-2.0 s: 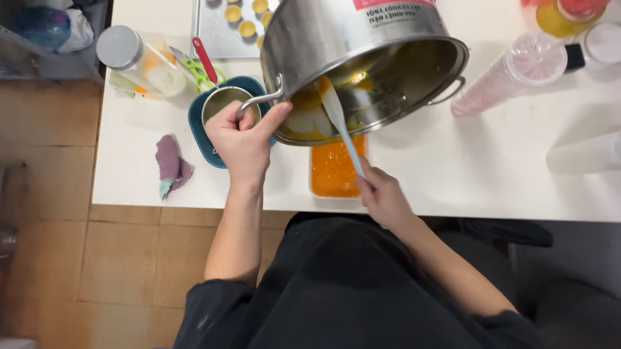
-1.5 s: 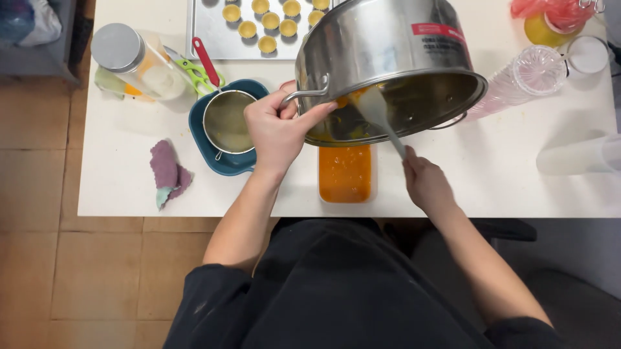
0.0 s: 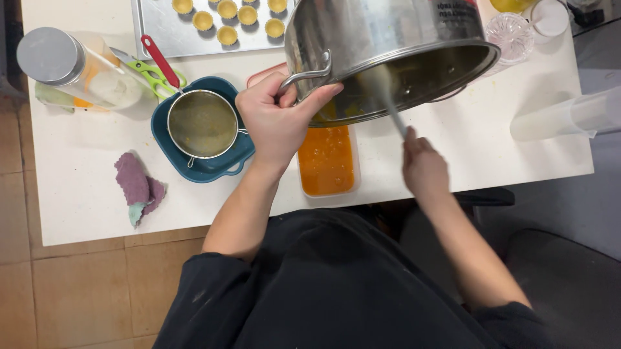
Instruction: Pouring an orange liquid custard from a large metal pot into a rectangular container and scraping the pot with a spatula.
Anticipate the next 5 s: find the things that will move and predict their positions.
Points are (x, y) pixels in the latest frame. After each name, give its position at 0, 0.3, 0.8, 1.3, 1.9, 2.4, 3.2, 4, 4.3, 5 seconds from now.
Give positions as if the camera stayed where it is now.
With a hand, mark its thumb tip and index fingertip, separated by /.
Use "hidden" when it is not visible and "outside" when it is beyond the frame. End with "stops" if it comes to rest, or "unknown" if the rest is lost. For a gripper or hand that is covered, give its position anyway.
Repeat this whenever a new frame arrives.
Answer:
large stainless steel pot: (388, 50) (395, 58) (407, 56) (388, 62) (386, 57) (379, 60) (386, 57) (390, 52) (402, 60) (398, 62)
pale blue silicone spatula: (397, 118) (368, 126) (368, 143) (387, 155) (396, 149) (383, 156) (349, 119) (397, 115) (384, 124) (368, 165)
left hand: (338, 83)/(287, 109) (337, 86)/(313, 93) (322, 79)/(267, 105) (321, 83)/(283, 103) (325, 83)/(285, 103) (325, 79)/(269, 106) (307, 79)/(259, 109) (336, 94)/(309, 78) (343, 101)/(317, 72) (330, 91)/(272, 116)
right hand: (411, 145)/(416, 128) (381, 154)/(383, 137) (388, 170)/(385, 153) (411, 184)/(412, 167) (419, 178)/(419, 161) (412, 185)/(411, 166) (358, 166)/(361, 140) (404, 140)/(409, 121) (394, 144)/(395, 125) (395, 188)/(390, 172)

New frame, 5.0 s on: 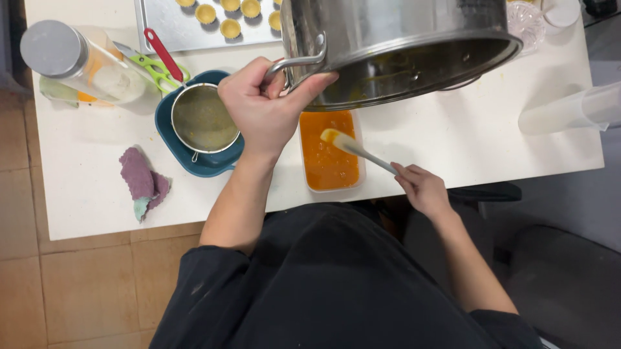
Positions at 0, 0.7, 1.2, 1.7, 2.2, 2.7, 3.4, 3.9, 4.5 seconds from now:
large stainless steel pot: (398, 44) (385, 49) (383, 39) (368, 27) (345, 0) (355, 14) (350, 19) (385, 35) (358, 51)
pale blue silicone spatula: (369, 156) (402, 160) (439, 159) (414, 104) (422, 57) (340, 81) (389, 80) (335, 112) (370, 168)
left hand: (328, 76)/(268, 102) (323, 75)/(278, 96) (315, 68)/(261, 95) (303, 54)/(259, 81) (318, 56)/(265, 88) (287, 16)/(234, 55) (265, 32)/(213, 69) (324, 60)/(276, 90) (298, 67)/(258, 95)
right hand: (395, 179)/(391, 163) (444, 174)/(420, 161) (486, 179)/(472, 168) (411, 140)/(411, 118) (417, 91)/(423, 54) (374, 122)/(364, 97) (399, 124)/(403, 97) (345, 145)/(343, 123) (393, 206)/(386, 185)

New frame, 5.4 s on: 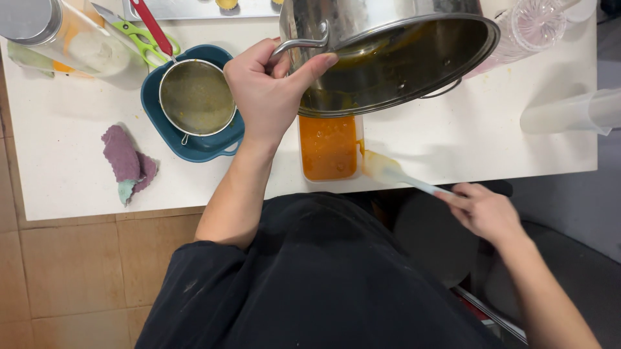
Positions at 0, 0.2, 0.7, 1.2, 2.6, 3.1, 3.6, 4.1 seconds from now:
large stainless steel pot: (386, 47) (383, 45) (382, 37) (383, 30) (388, 35) (386, 38) (383, 34) (389, 39)
pale blue silicone spatula: (411, 181) (401, 170) (428, 170) (404, 95) (369, 118) (347, 133) (338, 139) (425, 134)
left hand: (327, 56)/(287, 78) (328, 54)/(274, 83) (315, 50)/(261, 79) (331, 60)/(282, 87) (321, 79)/(264, 93) (316, 73)/(259, 89) (333, 69)/(279, 90) (332, 71)/(286, 95)
right hand: (454, 206)/(438, 191) (439, 194)/(427, 180) (460, 195)/(447, 182) (409, 141)/(416, 116) (380, 148)/(380, 128) (359, 165)/(359, 144) (344, 169)/(349, 149) (422, 174)/(421, 170)

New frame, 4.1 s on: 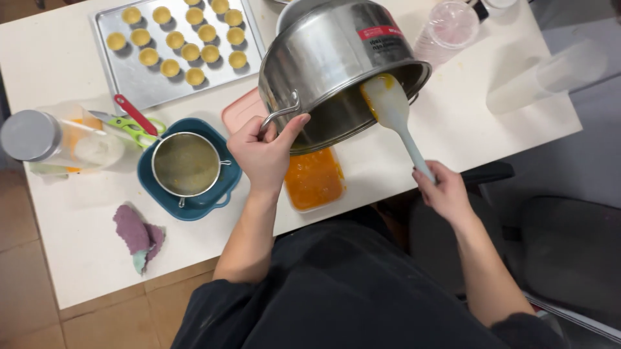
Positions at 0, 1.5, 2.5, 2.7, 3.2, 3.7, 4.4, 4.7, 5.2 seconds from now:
large stainless steel pot: (342, 76) (416, 113) (392, 114) (390, 113) (390, 113) (388, 115) (397, 117) stops
pale blue silicone spatula: (407, 138) (456, 107) (406, 90) (389, 110) (394, 110) (397, 110) (425, 85) (397, 111) (408, 105)
left hand: (301, 114)/(267, 145) (360, 118)/(356, 129) (345, 126)/(333, 137) (344, 126)/(332, 137) (341, 127)/(329, 137) (339, 129)/(329, 138) (351, 132)/(341, 144) stops
right hand: (415, 175)/(413, 171) (489, 119)/(489, 122) (428, 92)/(430, 93) (411, 107)/(409, 105) (427, 104)/(410, 101) (421, 103)/(411, 99) (440, 85)/(439, 85) (414, 106)/(416, 104) (423, 103)/(429, 100)

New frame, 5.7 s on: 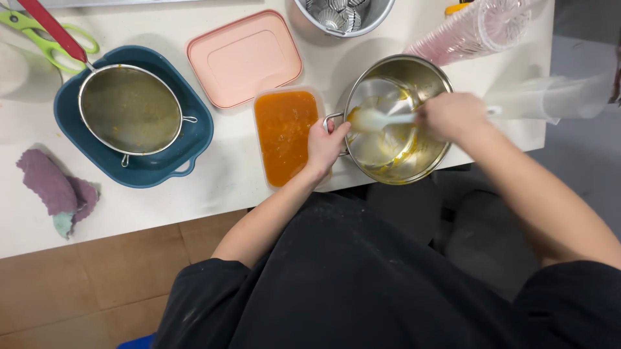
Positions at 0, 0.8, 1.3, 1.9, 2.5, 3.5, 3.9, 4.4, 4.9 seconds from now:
large stainless steel pot: (398, 119) (398, 123) (402, 116) (407, 117) (398, 119) (392, 106) (386, 123) (403, 62) (371, 18)
pale blue silicone spatula: (403, 118) (427, 112) (413, 110) (412, 118) (419, 70) (446, 123) (463, 109) (470, 79) (384, 90)
left hand: (348, 124)/(331, 134) (350, 126)/(335, 137) (346, 121)/(333, 132) (350, 122)/(335, 126) (342, 119)/(327, 123) (348, 74)/(332, 73) (329, 112)/(326, 118) (322, 54)/(329, 56) (271, 15)/outside
right hand: (422, 122)/(428, 119) (442, 113)/(458, 108) (440, 108)/(450, 105) (426, 125)/(437, 122) (442, 77)/(446, 77) (467, 132)/(466, 135) (478, 128)/(479, 126) (489, 115)/(491, 108) (417, 120)/(414, 109)

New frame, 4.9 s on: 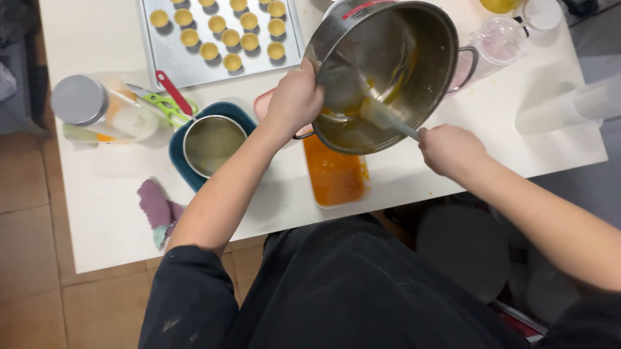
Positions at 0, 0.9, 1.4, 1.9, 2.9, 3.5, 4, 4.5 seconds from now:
large stainless steel pot: (381, 76) (355, 74) (364, 65) (400, 67) (406, 70) (416, 69) (419, 76) (416, 76)
pale blue silicone spatula: (404, 127) (379, 109) (399, 116) (385, 124) (419, 131) (389, 123) (386, 142) (411, 155)
left hand: (313, 84)/(310, 74) (264, 104)/(257, 71) (259, 105)/(253, 66) (303, 91)/(300, 57) (288, 78)/(271, 49) (306, 82)/(297, 51) (307, 86)/(292, 56) (301, 79)/(279, 55)
right hand: (436, 145)/(432, 138) (421, 140)/(394, 112) (411, 148)/(412, 119) (389, 141)/(392, 125) (423, 156)/(428, 139) (393, 142)/(398, 122) (396, 163)/(397, 147) (419, 183)/(422, 165)

